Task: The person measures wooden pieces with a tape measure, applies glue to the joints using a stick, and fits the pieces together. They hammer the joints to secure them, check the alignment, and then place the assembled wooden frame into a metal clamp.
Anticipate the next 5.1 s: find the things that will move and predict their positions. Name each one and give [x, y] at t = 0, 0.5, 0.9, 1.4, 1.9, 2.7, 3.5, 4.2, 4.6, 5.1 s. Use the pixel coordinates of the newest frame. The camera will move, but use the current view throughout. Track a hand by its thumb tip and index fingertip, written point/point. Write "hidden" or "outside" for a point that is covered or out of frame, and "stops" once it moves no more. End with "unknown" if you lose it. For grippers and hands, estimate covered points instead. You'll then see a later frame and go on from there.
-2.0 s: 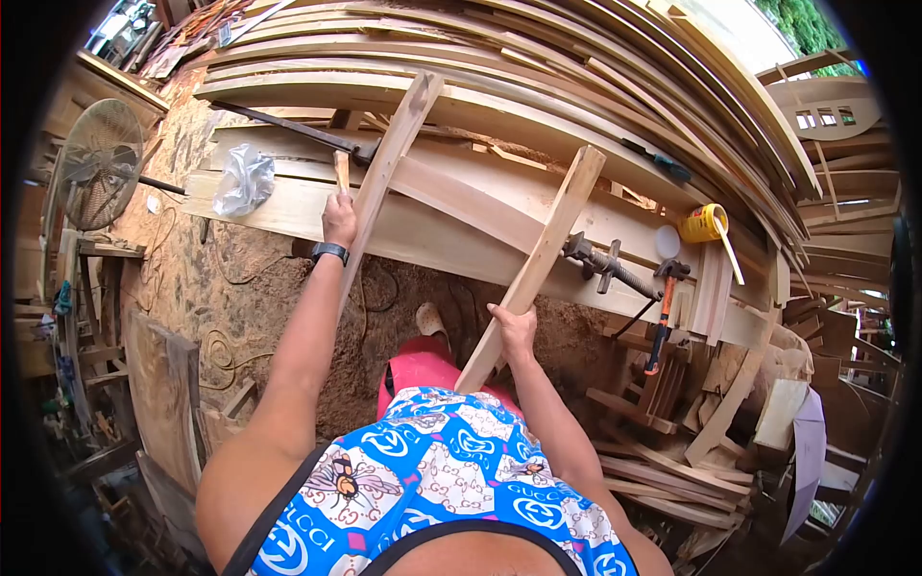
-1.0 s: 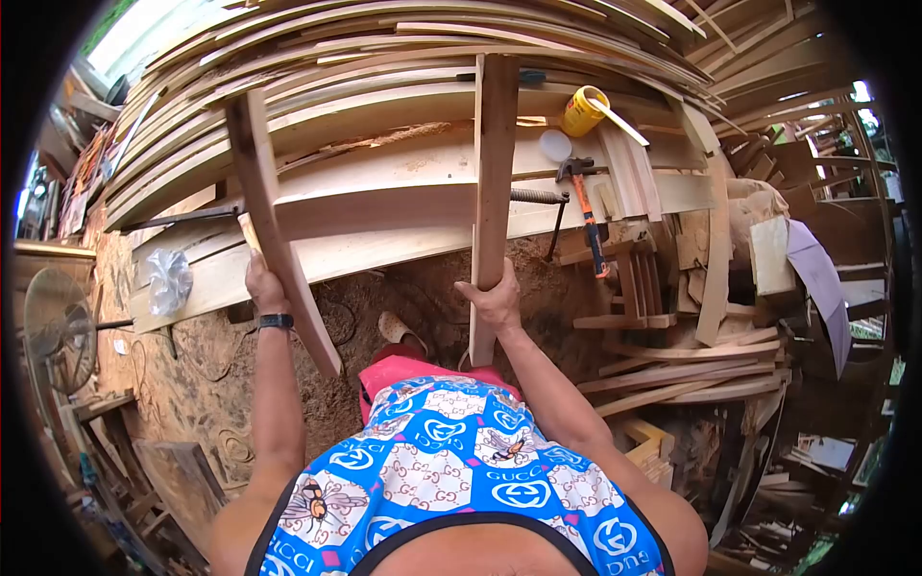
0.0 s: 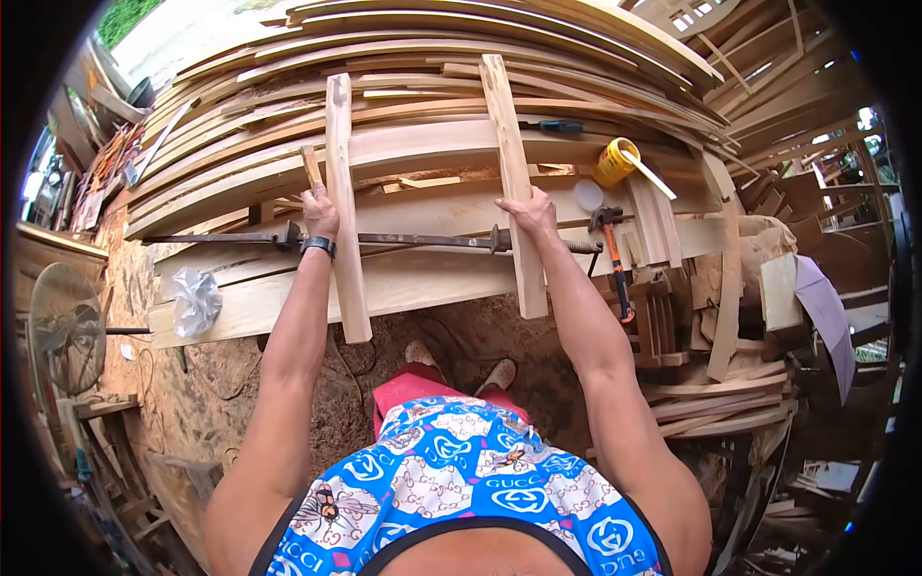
H-shaped wooden frame: [422, 141] [454, 149] stops
small wooden block: [313, 168] [528, 244] [661, 269] [686, 251] [674, 251] stops
yellow tape measure: hidden hidden hidden hidden hidden [649, 360] [613, 216] [586, 129] [587, 134] [597, 138]
left hand: [317, 175]/[320, 188] [485, 268]/[480, 266] [488, 325]/[480, 310] [545, 321]/[535, 316] [539, 332]/[522, 335] [589, 331]/[564, 338] [399, 181]/[397, 182] [322, 165]/[320, 170] [329, 156]/[327, 167] [330, 158]/[332, 168]
right hand: [499, 199]/[518, 191] [476, 251]/[476, 247] [636, 276]/[646, 272] [651, 253]/[656, 245] [635, 336]/[634, 339] [656, 370]/[636, 347] [611, 214]/[605, 206] [582, 128]/[579, 125] [584, 134]/[580, 131] [594, 135]/[592, 132]

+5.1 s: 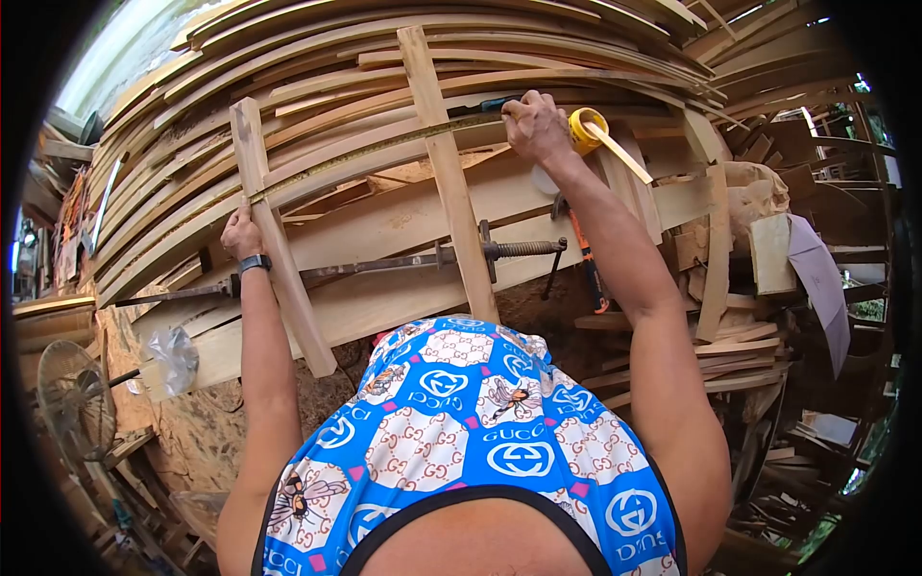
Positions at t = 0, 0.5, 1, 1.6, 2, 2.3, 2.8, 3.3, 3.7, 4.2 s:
yellow tape measure: [511, 114] [518, 117] [524, 122] [529, 126] [531, 128] [533, 131] [534, 229] [617, 273] [659, 217] [643, 217]
left hand: [242, 194]/[249, 200] [246, 198]/[248, 205] [251, 199]/[255, 209] [254, 203]/[257, 209] [254, 204]/[259, 212] [253, 206]/[256, 214] [419, 252]/[422, 252] [507, 316]/[503, 310] [455, 318]/[447, 314] [379, 313]/[368, 305]
right hand: [507, 112]/[506, 107] [517, 120]/[517, 113] [526, 125]/[526, 120] [533, 132]/[533, 126] [535, 135]/[535, 129] [537, 136]/[538, 130] [538, 234]/[554, 215] [599, 269]/[604, 260] [646, 213]/[649, 208] [637, 211]/[646, 209]

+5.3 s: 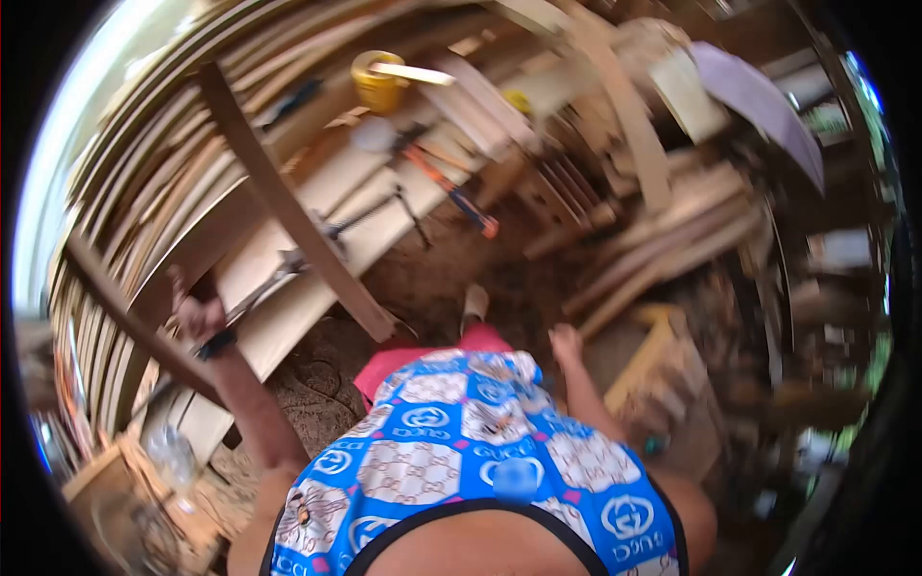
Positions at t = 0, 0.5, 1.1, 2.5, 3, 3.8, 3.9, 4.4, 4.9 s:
H-shaped wooden frame: [190, 256] [340, 295] [471, 282] [441, 183] [441, 177] [454, 185] stops
left hand: [175, 266]/[177, 252] [313, 308]/[307, 283] [427, 279]/[434, 262] [366, 319]/[359, 321] [371, 309]/[364, 312] [363, 297]/[358, 300] [361, 298]/[355, 295] [313, 319]/[312, 324] [212, 383]/[212, 383]
right hand: [551, 327]/[552, 327] [561, 214]/[575, 167] [584, 311]/[573, 262] [488, 206]/[490, 195] [492, 205]/[495, 192] [481, 209]/[496, 182] [471, 229]/[480, 201] [453, 278]/[454, 277] [357, 281]/[361, 284]

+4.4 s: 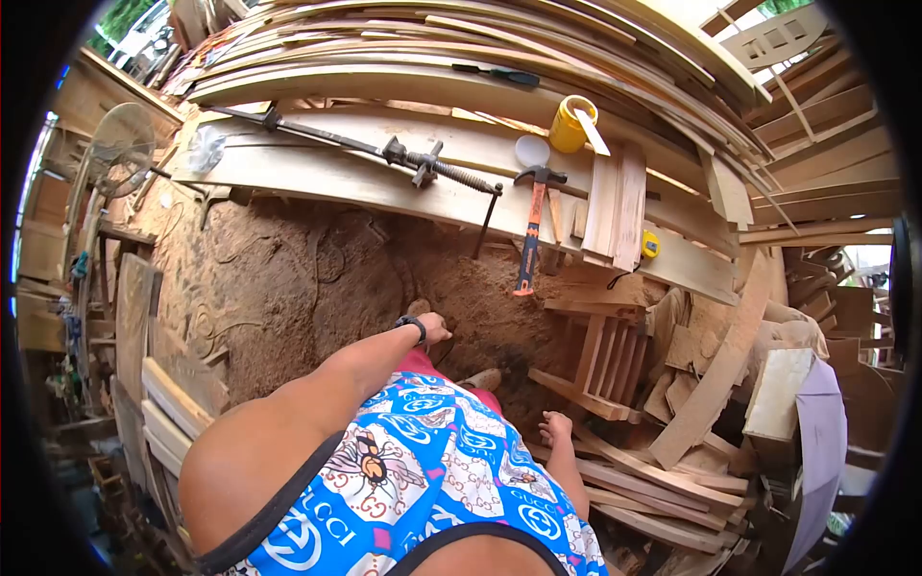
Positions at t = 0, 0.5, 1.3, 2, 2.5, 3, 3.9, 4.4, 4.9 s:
left hand: [450, 333]/[441, 332] [341, 272]/[337, 269] [182, 426]/[162, 451] [198, 399]/[174, 424] [198, 402]/[172, 424] [198, 406]/[172, 427] stops
right hand: [544, 410]/[544, 410] [506, 352]/[505, 355] [486, 328]/[488, 331] [471, 284]/[472, 277] [430, 188]/[453, 141] [445, 174]/[443, 155] [452, 140]/[451, 130] [451, 157]/[450, 119] [499, 154]/[516, 164]

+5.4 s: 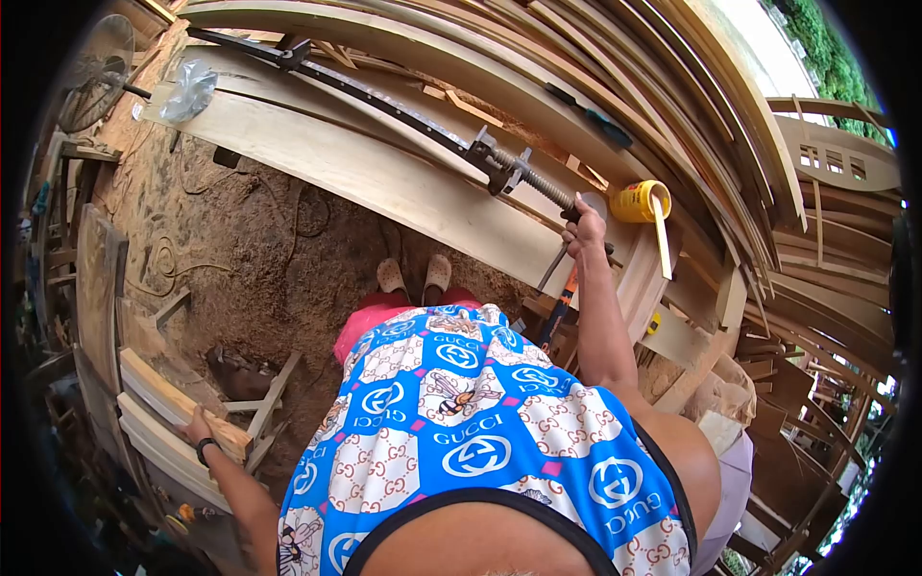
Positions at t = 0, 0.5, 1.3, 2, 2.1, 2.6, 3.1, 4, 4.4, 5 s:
long metal bar clamp: [403, 115] [404, 115] [408, 95] [391, 95] [385, 102] stops
curved wooden leg with mortises: [179, 403] [179, 401] [178, 402] [181, 399] [184, 394] [264, 230] [365, 164] [386, 159] [404, 164] [410, 159]
curved wooden leg with mortises: [169, 412] [170, 412] [170, 414] [171, 413] [176, 408] [251, 248] [343, 186] [370, 177] [387, 183] [399, 195]
left hand: [198, 401]/[173, 420] [198, 401]/[171, 420] [197, 401]/[170, 420] [197, 400]/[171, 420] [195, 392]/[177, 406] [268, 244]/[275, 229] [371, 203]/[378, 197] [299, 120]/[298, 119] [318, 133]/[309, 129] [327, 114]/[305, 124]
right hand: [578, 190]/[576, 200] [578, 193]/[577, 202] [585, 169]/[586, 173] [581, 173]/[600, 174] [583, 175]/[619, 173] [328, 293]/[327, 238] [434, 239]/[416, 191] [469, 204]/[496, 202] [491, 211]/[518, 211] [514, 191]/[523, 208]

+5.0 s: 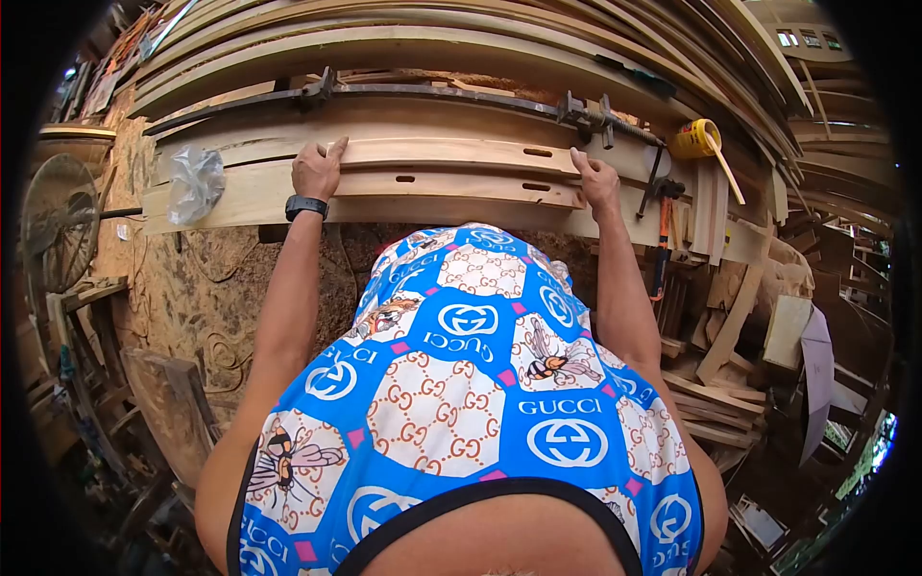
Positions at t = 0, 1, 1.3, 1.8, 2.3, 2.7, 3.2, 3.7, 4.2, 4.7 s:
curved wooden leg with mortises: [458, 153] [473, 158] [474, 164] [474, 164] [474, 157] [478, 159] [478, 159] [514, 153] [639, 166] [639, 166]
curved wooden leg with mortises: [455, 187] [455, 187] [455, 187] [455, 187] [455, 187] [483, 193] [489, 183] [537, 172] [641, 189] [641, 189]
left hand: [347, 138]/[326, 158] [365, 136]/[337, 142] [371, 142]/[343, 143] [369, 157]/[338, 144] [359, 144]/[339, 161] [367, 170]/[343, 159] [373, 182]/[342, 163] [484, 205]/[499, 142] [488, 214]/[505, 159] [438, 206]/[456, 150]
right hand: [571, 151]/[580, 164] [577, 161]/[594, 156] [574, 163]/[593, 162] [574, 176]/[595, 164] [587, 159]/[596, 173] [580, 191]/[591, 180] [585, 210]/[603, 184] [587, 195]/[611, 182] [602, 234]/[622, 222] [701, 233]/[720, 229]

